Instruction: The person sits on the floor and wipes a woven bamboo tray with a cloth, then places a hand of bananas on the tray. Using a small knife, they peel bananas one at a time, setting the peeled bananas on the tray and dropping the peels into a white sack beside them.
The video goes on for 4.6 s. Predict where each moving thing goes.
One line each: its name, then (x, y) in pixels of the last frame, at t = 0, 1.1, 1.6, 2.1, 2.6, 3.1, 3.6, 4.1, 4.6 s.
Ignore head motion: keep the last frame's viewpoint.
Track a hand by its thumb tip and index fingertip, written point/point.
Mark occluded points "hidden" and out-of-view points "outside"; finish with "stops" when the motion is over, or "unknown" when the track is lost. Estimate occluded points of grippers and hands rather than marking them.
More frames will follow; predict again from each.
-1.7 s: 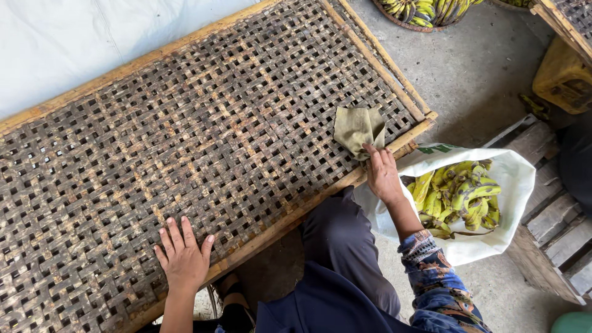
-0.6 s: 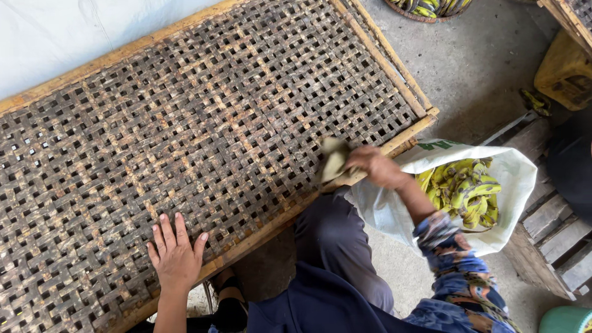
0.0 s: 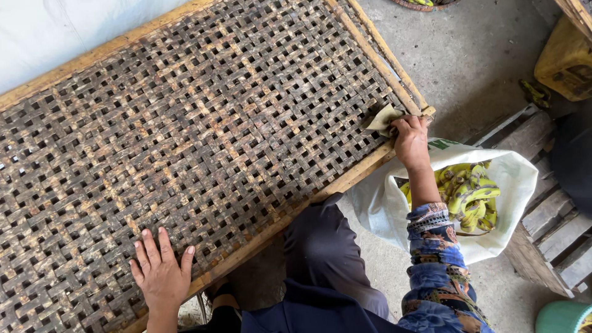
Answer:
olive-green cloth: (384, 119) (393, 79) (384, 108) (338, 68) (180, 224) (186, 148) (207, 275) (301, 143) (313, 182)
left hand: (190, 248)/(159, 229) (189, 250)/(158, 231) (189, 248)/(160, 230) (189, 246)/(174, 225) (183, 249)/(175, 233) (130, 294)/(112, 288) (122, 302)/(109, 289) (179, 261)/(163, 248) (195, 254)/(178, 242)
right hand: (404, 130)/(395, 123) (409, 98)/(401, 84) (392, 131)/(385, 120) (366, 91)/(353, 74) (216, 230)/(193, 226) (192, 185)/(176, 171) (239, 267)/(226, 270) (312, 187)/(295, 175) (351, 191)/(331, 188)

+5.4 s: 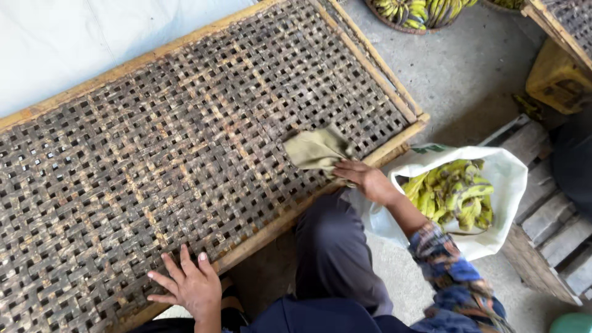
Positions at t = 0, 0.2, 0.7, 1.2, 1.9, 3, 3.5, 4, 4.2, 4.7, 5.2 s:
olive-green cloth: (316, 149) (362, 135) (463, 115) (394, 139) (422, 136) (575, 193) (501, 157) (494, 149) stops
woven bamboo tray: (176, 162) (176, 162) (176, 162) (176, 162) (176, 162) (176, 162) (176, 162) (176, 162) (185, 156) (186, 153) (196, 154)
left hand: (203, 256)/(184, 248) (203, 260)/(183, 250) (204, 260)/(183, 251) (203, 260)/(182, 252) (223, 275)/(207, 259) unknown
right hand: (356, 183)/(336, 173) (395, 154)/(384, 143) (473, 114)/(480, 102) (381, 155)/(384, 146) (437, 133)/(445, 118) outside/(591, 186) (523, 174)/(537, 174) (415, 106)/(417, 100) (403, 105)/(406, 105) (406, 101)/(406, 104) (417, 107)/(414, 105)

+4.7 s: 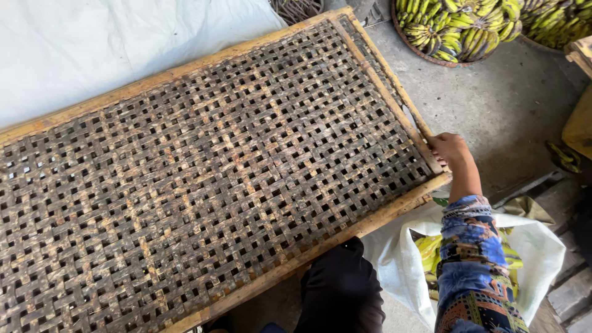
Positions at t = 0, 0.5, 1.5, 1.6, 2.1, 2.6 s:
woven bamboo tray: (194, 176) (204, 175) (195, 184) (193, 186) (183, 187) (196, 169)
small steel knife: hidden hidden (430, 118) (431, 113) (422, 78) (246, 184)
left hand: (217, 326)/(195, 304) (221, 327)/(198, 304) (209, 312)/(204, 301) (211, 308)/(205, 298) (231, 302)/(209, 289) outside
right hand: (431, 139)/(430, 141) (442, 147)/(439, 144) (430, 142)/(436, 136) (440, 139)/(451, 134) (408, 93)/(412, 83) (258, 191)/(264, 183)

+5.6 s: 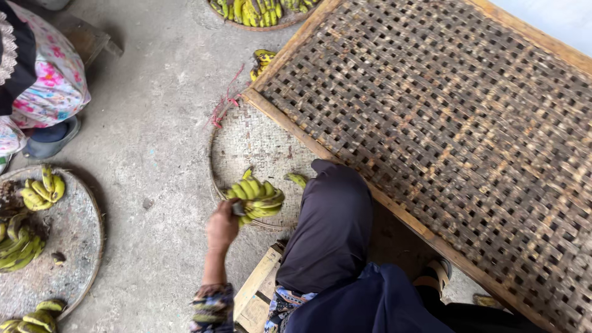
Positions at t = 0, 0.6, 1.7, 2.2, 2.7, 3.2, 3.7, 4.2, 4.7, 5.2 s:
small steel knife: hidden outside outside outside outside (545, 233) (501, 227) (501, 219) (564, 234) outside
hand of green bananas: (256, 197) (417, 120) (508, 206) (497, 201) (518, 200) stops
single banana: hidden hidden hidden hidden (522, 199) (503, 213) (502, 225) (488, 224) (496, 229) (494, 194)
strip of banana peel: hidden hidden hidden hidden hidden hidden hidden hidden (527, 224) outside
left hand: (236, 208)/(239, 199) (348, 135)/(381, 116) (462, 244)/(488, 209) (479, 240)/(484, 228) (496, 190)/(503, 192) (482, 188)/(501, 216) (491, 241)/(501, 223) (485, 231)/(492, 207) (495, 232)/(518, 213) (483, 192)/(490, 189)
right hand: (570, 231)/(582, 236) outside outside outside outside (540, 249)/(571, 223) (503, 247)/(542, 222) (507, 244)/(532, 223) (570, 247)/(544, 239) (574, 253)/outside

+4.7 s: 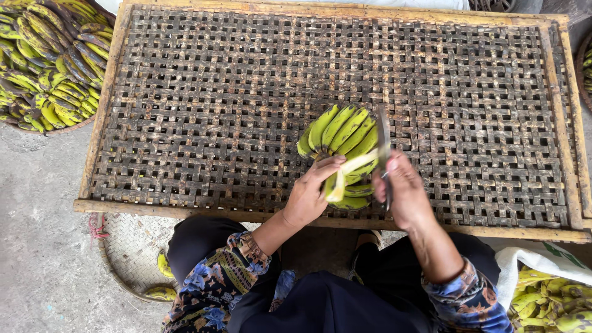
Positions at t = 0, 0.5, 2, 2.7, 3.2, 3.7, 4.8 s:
small steel knife: (385, 153) (405, 144) (370, 167) (383, 160) (529, 205) hidden (466, 229)
single banana: (337, 183) (324, 155) (338, 184) (348, 184) (345, 188) (333, 193) (339, 192)
banana peel: hidden hidden hidden hidden (460, 200) outside hidden
strip of banana peel: (361, 161) (425, 143) hidden hidden hidden hidden hidden
left hand: (342, 184)/(338, 163) (313, 159)/(321, 151) (328, 181)/(337, 174) (348, 186)/(342, 160) (345, 188)/(352, 171) (323, 171)/(342, 174) (330, 175)/(339, 171)
right hand: (392, 161)/(379, 164) (390, 168)/(396, 148) (354, 184)/(359, 169) (362, 181)/(366, 170) (493, 206)/(498, 206) outside (424, 241)/(428, 236)

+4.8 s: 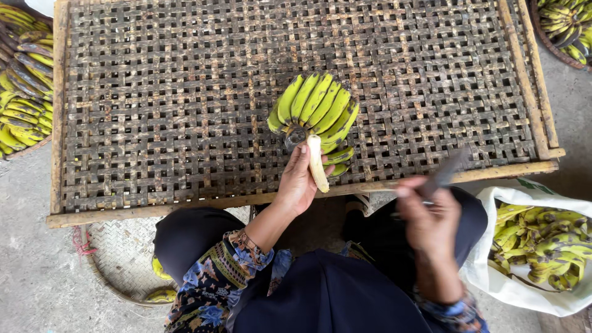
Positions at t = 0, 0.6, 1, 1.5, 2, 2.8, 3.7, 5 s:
small steel knife: (440, 176) (348, 180) (293, 183) (289, 179) (285, 166) (312, 151) (496, 113) (505, 104)
single banana: (316, 164) (284, 149) (279, 152) (273, 155) (293, 162) (308, 175) (478, 130) (482, 146)
left hand: (304, 148)/(314, 143) (263, 131)/(276, 118) (251, 131)/(260, 118) (239, 138)/(253, 128) (267, 138)/(280, 134) (293, 151)/(306, 145) (358, 176)/(352, 152) (349, 123)/(333, 113)

